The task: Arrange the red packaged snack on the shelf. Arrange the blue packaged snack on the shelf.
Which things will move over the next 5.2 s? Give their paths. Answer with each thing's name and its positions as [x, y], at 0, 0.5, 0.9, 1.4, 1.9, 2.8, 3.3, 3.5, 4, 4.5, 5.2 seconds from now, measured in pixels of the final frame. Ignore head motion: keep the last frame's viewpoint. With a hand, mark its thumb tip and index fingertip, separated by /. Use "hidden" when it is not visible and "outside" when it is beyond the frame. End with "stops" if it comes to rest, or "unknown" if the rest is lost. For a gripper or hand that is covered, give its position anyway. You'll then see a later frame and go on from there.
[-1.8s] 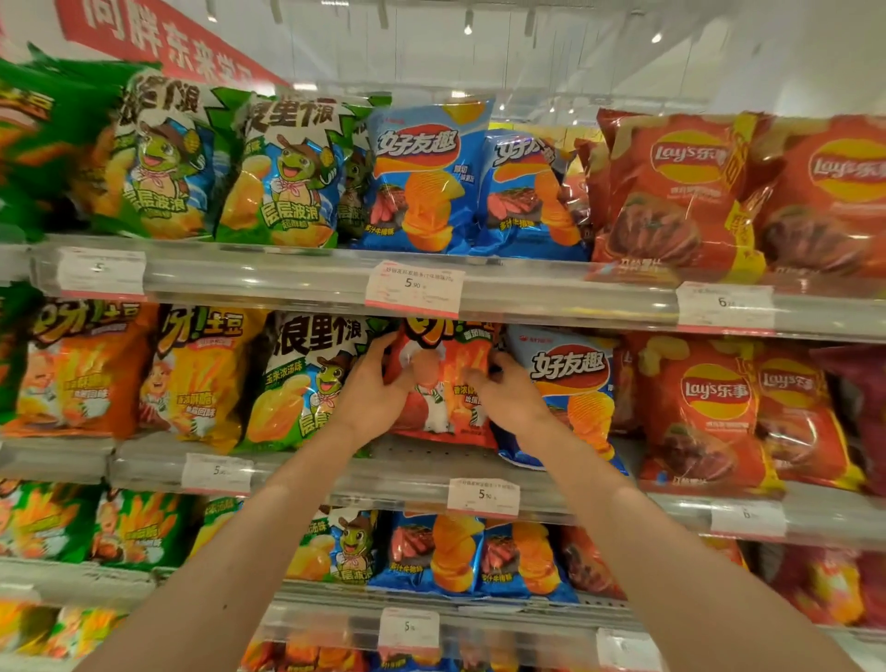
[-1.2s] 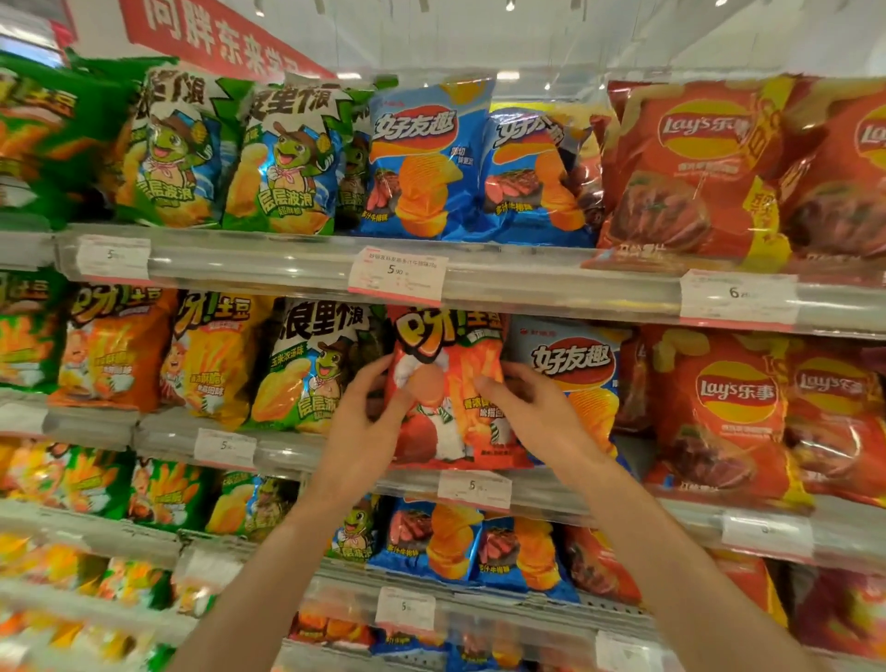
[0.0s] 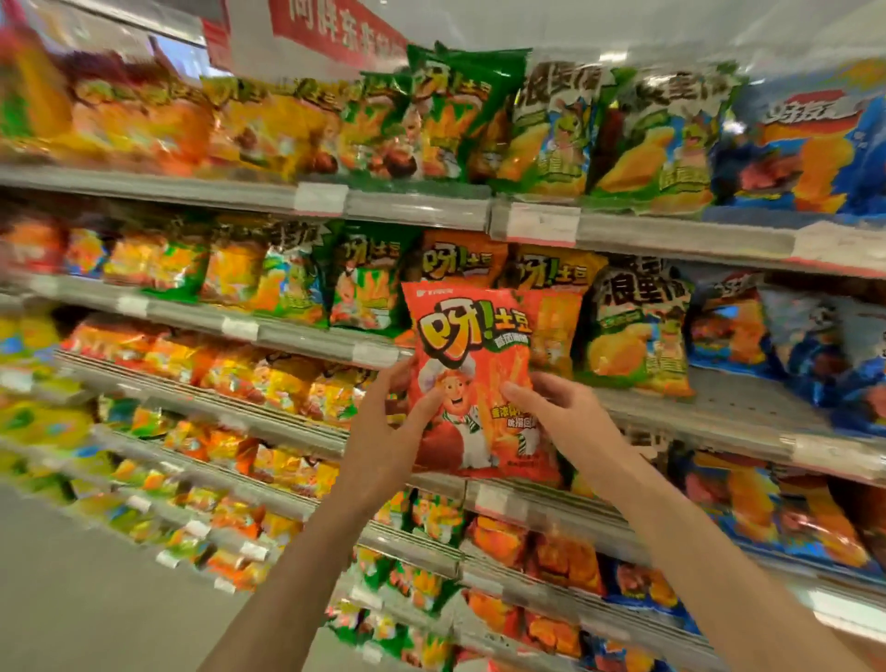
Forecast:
red tomato potato-stick bag: [478, 381] [289, 321] [188, 303] [85, 293] [77, 273] [73, 262] [32, 246] [29, 247] [40, 251] [96, 250] [113, 251]
blue steak chip bag: [86, 249] [86, 249] [86, 249] [86, 249] [86, 249] [84, 246] [84, 244] [70, 237] [73, 239] stops
left hand: [439, 385]/[418, 351] [224, 316]/[219, 295] [112, 297]/[109, 279] outside outside outside outside outside outside [16, 219]/[32, 213] [43, 230]/[47, 212]
right hand: [504, 382]/[501, 377] [286, 315]/[290, 314] [156, 286]/[195, 290] [18, 276]/[65, 281] [18, 254]/[54, 256] [5, 241]/[39, 244] [78, 240]/[106, 241] [66, 227]/[93, 225] [67, 225]/[99, 221] [71, 237]/[94, 239] [60, 229]/[108, 237]

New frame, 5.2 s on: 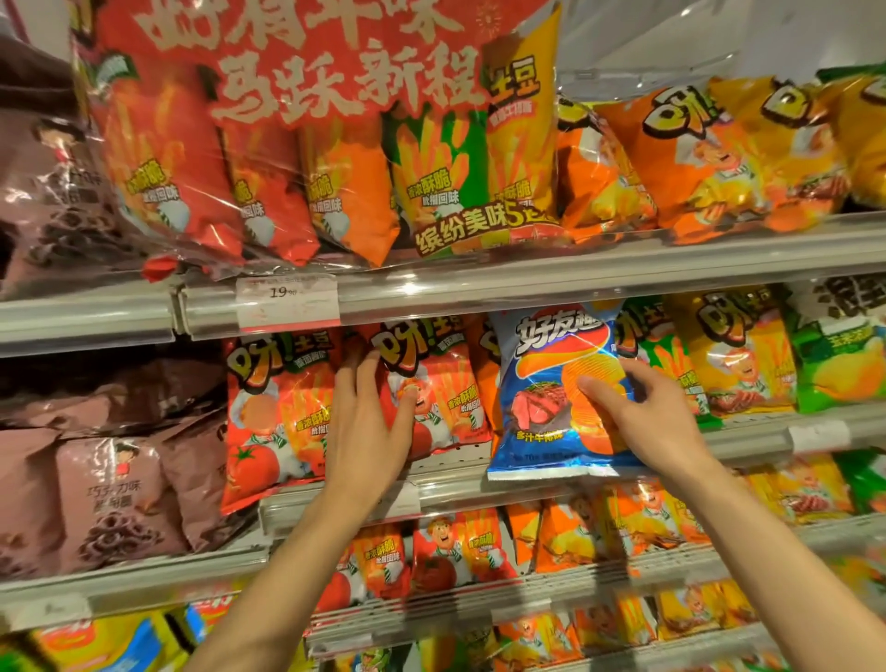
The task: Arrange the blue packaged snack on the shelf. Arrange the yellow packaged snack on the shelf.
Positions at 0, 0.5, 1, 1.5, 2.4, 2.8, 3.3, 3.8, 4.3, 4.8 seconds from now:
blue steak chip bag: [561, 392] [533, 396] [505, 399] [522, 418] outside outside outside outside outside outside
left hand: [410, 389]/[375, 352] [396, 399]/[382, 365] [314, 408]/[295, 385] [405, 435]/[398, 408] outside outside outside outside outside outside
right hand: [582, 373]/[592, 363] [553, 380]/[558, 371] [523, 389]/[531, 380] [536, 419]/[547, 411] outside outside outside outside outside outside

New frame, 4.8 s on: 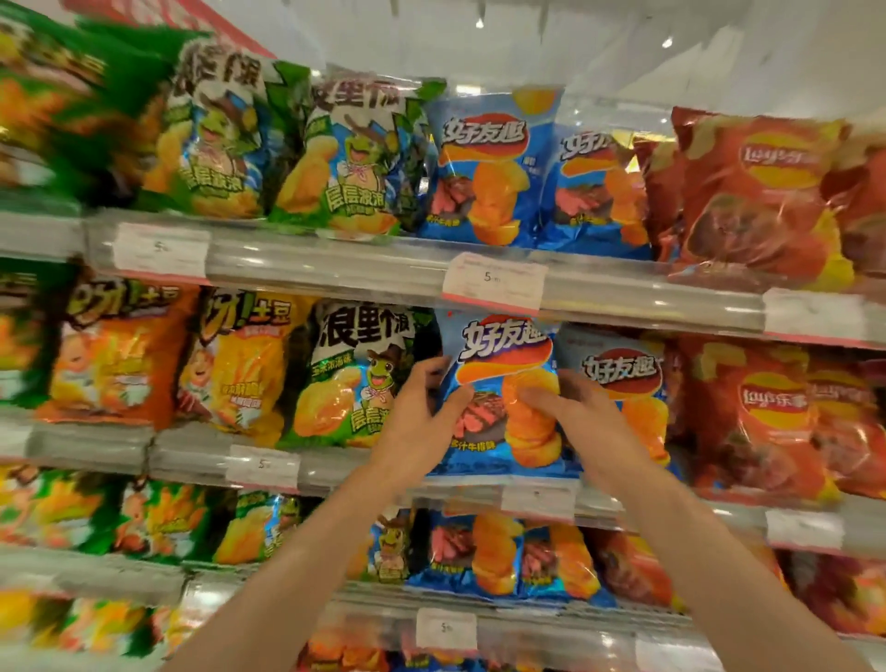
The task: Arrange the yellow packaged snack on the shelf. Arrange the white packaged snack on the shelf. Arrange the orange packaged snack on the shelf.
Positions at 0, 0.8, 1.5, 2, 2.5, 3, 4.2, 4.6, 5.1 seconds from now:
blue steak chip bag: [504, 395] [487, 386] stops
yellow potato-stick bag: [239, 363] [239, 363] [239, 363] [239, 363] [239, 363] [239, 363] [256, 362] stops
left hand: [468, 385]/[449, 358] [457, 365]/[447, 361] [484, 390]/[470, 345] [474, 418]/[465, 379] [403, 624]/[395, 564] [240, 615]/[249, 559] [190, 372]/[207, 324] [184, 364]/[208, 319] [179, 332]/[190, 311]
right hand: [517, 388]/[526, 381] [524, 361]/[517, 374] [504, 397]/[520, 353] [516, 427]/[534, 387] [548, 657]/[562, 601] [445, 654]/[479, 619] [222, 368]/[265, 366] [242, 355]/[285, 342] [249, 326]/[277, 326]

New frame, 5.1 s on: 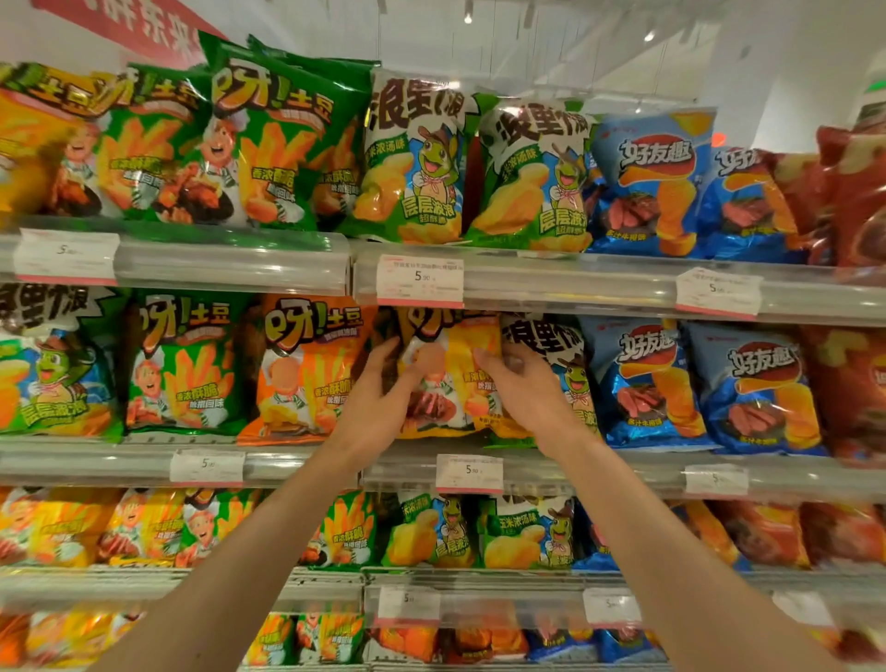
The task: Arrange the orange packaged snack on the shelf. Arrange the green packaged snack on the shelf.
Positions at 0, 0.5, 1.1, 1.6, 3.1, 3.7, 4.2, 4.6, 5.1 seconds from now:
yellow potato-stick bag: [453, 374] [461, 471] [250, 560] outside outside outside outside outside [62, 357]
white and green corn chip bag: [58, 363] [58, 363] [58, 363] [58, 363] [58, 363] [53, 356] [52, 347] [32, 384] [84, 412]
left hand: [426, 355]/[399, 333] [429, 491]/[411, 445] [139, 604]/[158, 527] outside outside outside outside outside outside
right hand: [479, 344]/[487, 342] [497, 485]/[499, 465] [256, 590]/[288, 550] outside outside outside/[64, 357] outside/[72, 326] outside/[49, 348] [4, 415]/[85, 400]

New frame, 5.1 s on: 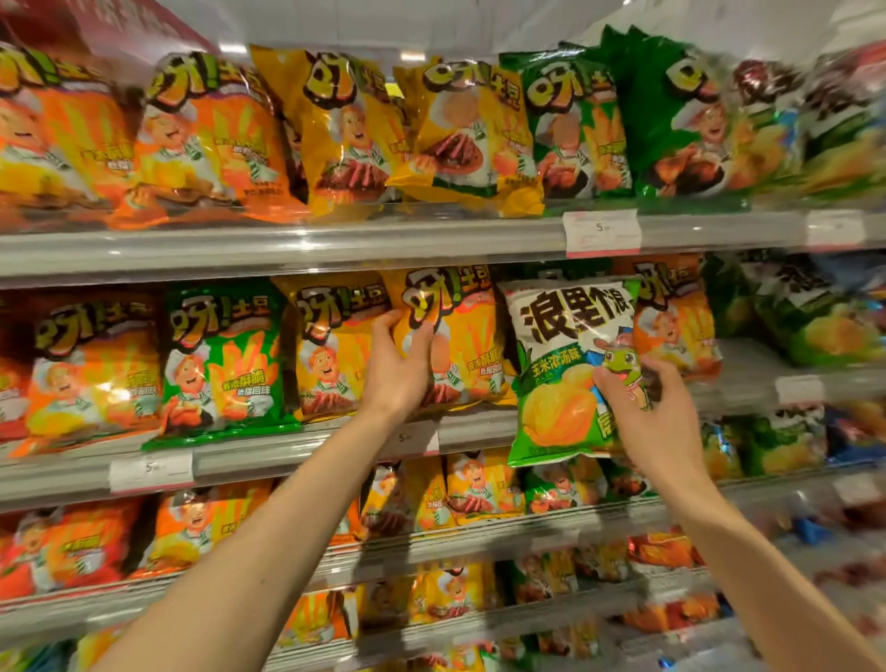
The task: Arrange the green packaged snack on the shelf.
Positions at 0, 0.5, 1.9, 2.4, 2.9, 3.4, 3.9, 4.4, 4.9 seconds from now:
white and green corn chip bag: [574, 370] [572, 373] [479, 486] [765, 468] [834, 363] [767, 312] [746, 317] [742, 315] [752, 314]
left hand: [428, 317]/[400, 308] [447, 328]/[419, 306] [441, 496]/[413, 445] [751, 458]/[698, 411] [817, 345]/[777, 308] [785, 295]/[733, 271] [764, 318]/[718, 285] [782, 326]/[717, 289] [758, 305]/[731, 273]
right hand: [603, 368]/[631, 352] [596, 373]/[624, 362] [514, 510]/[516, 499] [834, 469]/[797, 464] outside/[861, 364] [805, 293]/[789, 301] [819, 308]/[828, 286] [811, 322]/[828, 289] [800, 311]/[795, 283]

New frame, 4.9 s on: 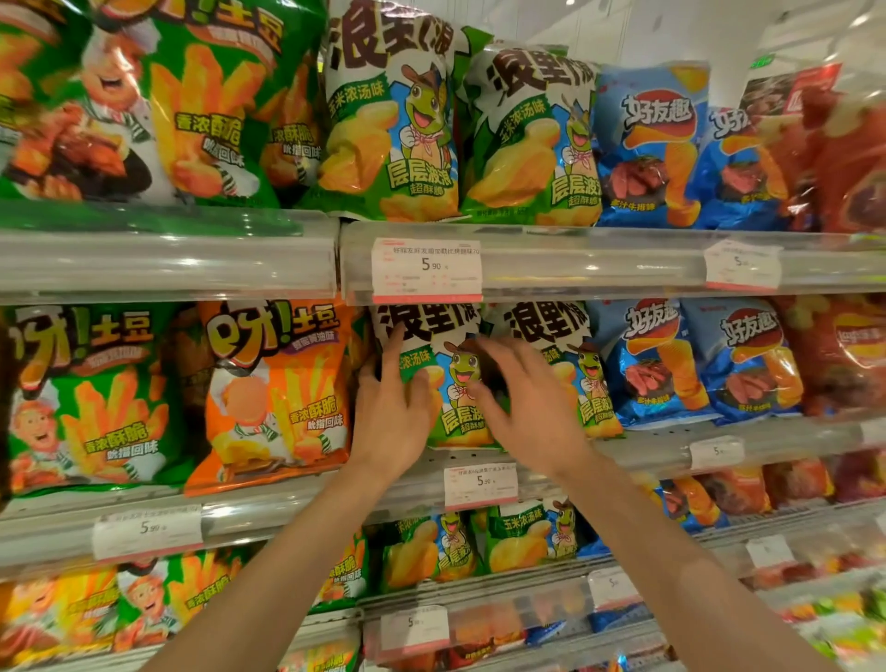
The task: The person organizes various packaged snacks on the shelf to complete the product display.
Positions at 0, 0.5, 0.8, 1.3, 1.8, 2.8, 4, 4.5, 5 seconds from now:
orange potato-stick bag: [273, 394] [273, 394] [273, 394] [273, 394] [273, 394] [275, 386] [288, 461] outside outside
left hand: [424, 365]/[396, 318] [421, 370]/[391, 327] [423, 374]/[398, 330] [395, 531]/[394, 484] [115, 646]/[129, 566] [228, 439]/[210, 360] [226, 505]/[218, 451] outside outside
right hand: [475, 378]/[485, 335] [460, 388]/[462, 339] [477, 393]/[483, 346] [482, 506]/[494, 454] [348, 656]/[403, 584] [301, 402]/[350, 388] [333, 503]/[332, 496] outside outside

